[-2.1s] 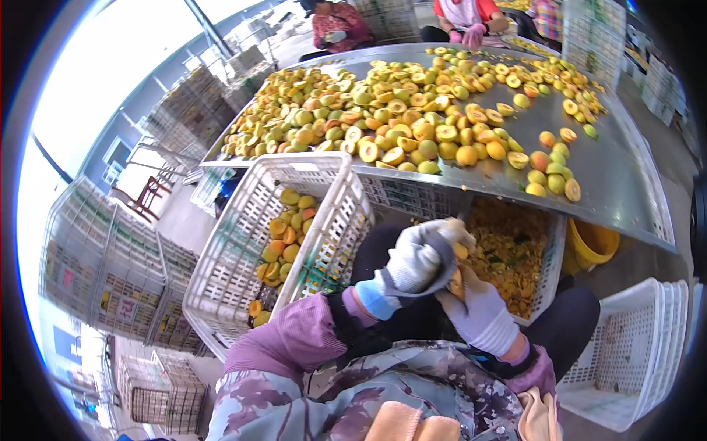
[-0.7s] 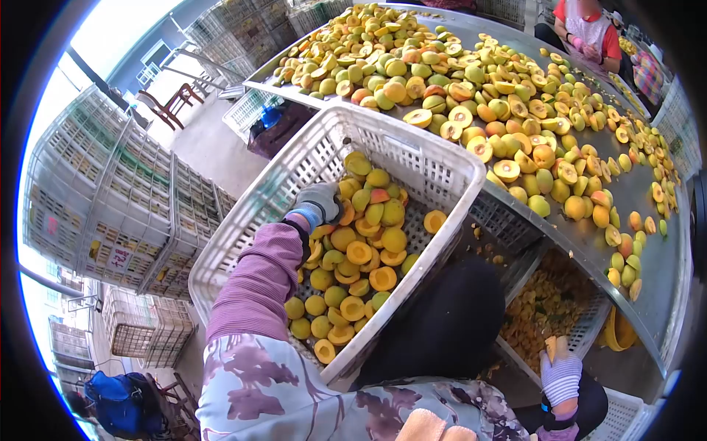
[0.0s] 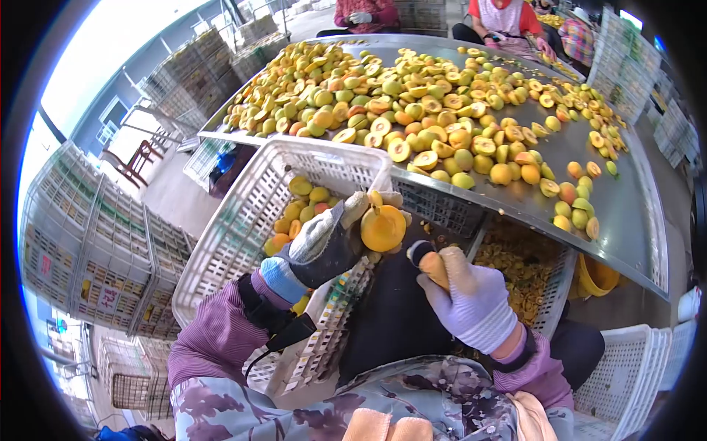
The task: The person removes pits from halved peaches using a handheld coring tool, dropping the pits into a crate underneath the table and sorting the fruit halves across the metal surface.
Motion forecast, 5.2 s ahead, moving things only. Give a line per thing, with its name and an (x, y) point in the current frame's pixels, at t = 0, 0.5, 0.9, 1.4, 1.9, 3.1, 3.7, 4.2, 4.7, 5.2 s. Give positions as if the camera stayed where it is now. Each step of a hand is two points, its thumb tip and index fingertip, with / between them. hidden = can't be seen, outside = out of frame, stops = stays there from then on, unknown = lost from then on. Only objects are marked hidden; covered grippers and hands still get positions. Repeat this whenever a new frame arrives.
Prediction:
wooden-handled coring tool: (434, 268) (494, 268) (539, 280) (582, 268) (568, 279) (525, 276) (508, 272) (528, 279) (550, 298) (543, 305)
orange-yellow peach half: (382, 228) (488, 251) (543, 249) (551, 280) (327, 182) hidden hidden hidden hidden hidden
orange peach half: hidden hidden hidden hidden hidden (305, 203) (488, 245) (526, 255) (557, 247) (467, 175)
left hand: (361, 193)/(396, 201) (495, 239)/(499, 225) (542, 250)/(549, 234) (568, 267)/(558, 261) (326, 188)/(327, 171) (303, 202)/(314, 201) (486, 213)/(497, 229) (528, 237)/(528, 242) (565, 239)/(560, 232) (466, 193)/(473, 168)
right hand: (427, 279)/(440, 260) (491, 279)/(507, 262) (531, 297)/(536, 286) (568, 275)/(579, 257) (557, 289)/(563, 280) (512, 283)/(517, 281) (500, 287)/(514, 275) (523, 292)/(535, 283) (541, 312)/(544, 301) (538, 313)/(549, 308)

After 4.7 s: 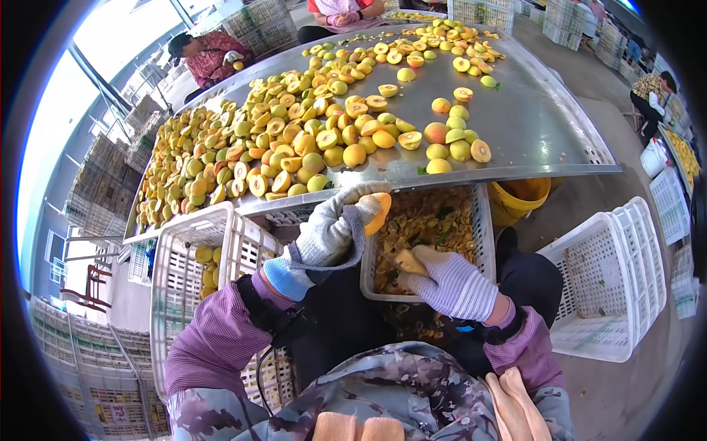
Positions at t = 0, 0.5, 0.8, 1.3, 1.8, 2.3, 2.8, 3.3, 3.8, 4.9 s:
wooden-handled coring tool: (410, 262) (429, 265) (404, 260) (424, 177) (447, 21) (583, 213) (579, 199) (573, 198) (509, 214) (411, 275)
orange peach half: (377, 212) (237, 205) hidden hidden hidden hidden hidden hidden hidden hidden
peach half with pit showing: (481, 151) (481, 151) (481, 151) (481, 151) (481, 151) (481, 151) (482, 171) (439, 143) (464, 143) (464, 143)
bunch of yellow-green peach halves: (449, 137) (449, 137) (449, 137) (449, 137) (449, 137) (446, 144) (440, 167) (385, 148) (385, 155) (385, 155)
golden peach half: hidden hidden hidden hidden hidden hidden hidden hidden (376, 134) (408, 257)
left hand: (367, 202)/(384, 191) (241, 221)/(242, 195) (169, 315)/(175, 297) (210, 203)/(213, 196) (321, 184)/(320, 174) (462, 92)/(458, 77) (486, 156)/(486, 145) (384, 171)/(394, 159) (381, 147)/(378, 126) (381, 227)/(420, 243)
right hand: (400, 284)/(410, 267) (427, 276)/(439, 264) (402, 272)/(412, 258) (268, 125)/(269, 126) (451, 47)/(436, 24) (576, 210)/(571, 214) (570, 200)/(567, 202) (561, 195)/(561, 199) (499, 222)/(510, 210) (405, 292)/(417, 271)

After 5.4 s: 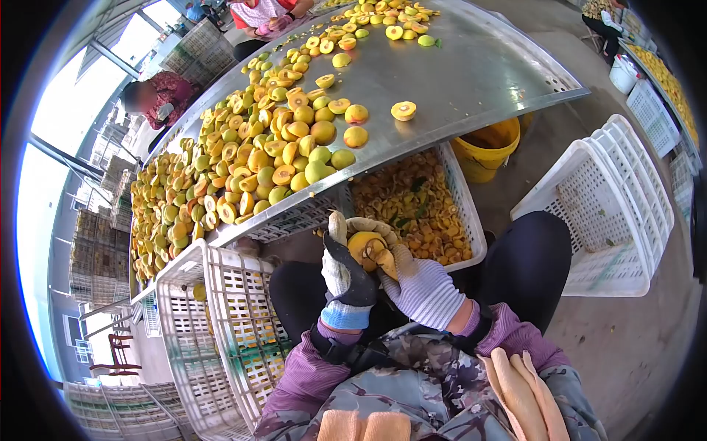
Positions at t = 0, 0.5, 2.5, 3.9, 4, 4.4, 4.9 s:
wooden-handled coring tool: (384, 260) (388, 273) (391, 243) (395, 269) (395, 267) (405, 249) (412, 231)
yellow-green peach half: hidden hidden (316, 176) (393, 245) (398, 241) hidden hidden
left hand: (328, 218)/(373, 228) (353, 225)/(386, 236) (313, 170)/(319, 162) (370, 213)/(395, 240) (381, 206)/(408, 232) (170, 267)/(157, 251) (340, 159)/(345, 146)
right hand: (381, 277)/(395, 258) (379, 293)/(379, 275) (386, 253)/(396, 243) (380, 280)/(385, 291) (387, 277)/(396, 293) (394, 244)/(393, 256) (401, 233)/(403, 246)

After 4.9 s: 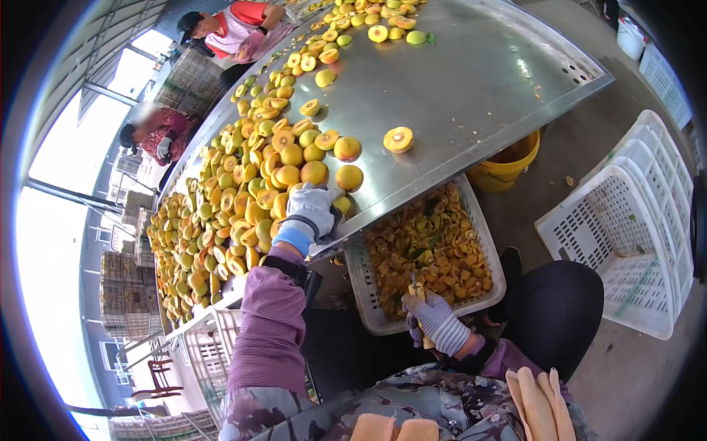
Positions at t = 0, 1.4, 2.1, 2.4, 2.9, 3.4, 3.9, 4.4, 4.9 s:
wooden-handled coring tool: (416, 293) (379, 340) (381, 343) (382, 333) (381, 360) (412, 309) (414, 298) (387, 326) (382, 331)
yellow-green peach half: (339, 205) (364, 328) (368, 334) (372, 326) (373, 340) hidden hidden hidden hidden
yellow-green peach half: (321, 229) (321, 229) (321, 229) (321, 229) (321, 229) (321, 229) (317, 222) (356, 305) (370, 336)
left hand: (333, 213)/(337, 194) (338, 323)/(373, 311) (345, 325)/(374, 313) (348, 318)/(377, 305) (340, 320)/(376, 317) (192, 328)/(174, 311) (318, 222)/(314, 215) (335, 316)/(348, 280) (342, 352)/(369, 307)
right hand: (404, 299)/(407, 310) (367, 353)/(372, 336) (372, 358)/(380, 342) (371, 347)/(373, 335) (371, 378)/(382, 386) (400, 308)/(402, 319) (401, 305)/(407, 315) (377, 339)/(395, 325) (379, 344)/(392, 331)

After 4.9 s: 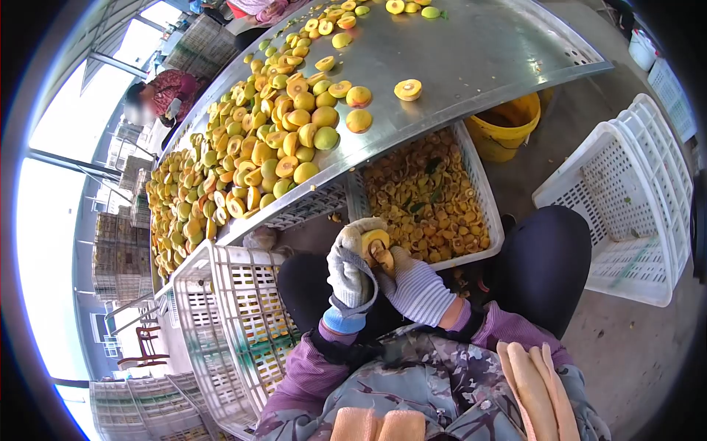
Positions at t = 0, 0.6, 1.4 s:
wooden-handled coring tool: (383, 258) (384, 257) (390, 277)
left hand: (346, 252)/(373, 223) (336, 225)/(371, 219) (372, 225)/(393, 247)
right hand: (379, 272)/(393, 260) (376, 272)/(393, 255) (373, 292)/(380, 303)

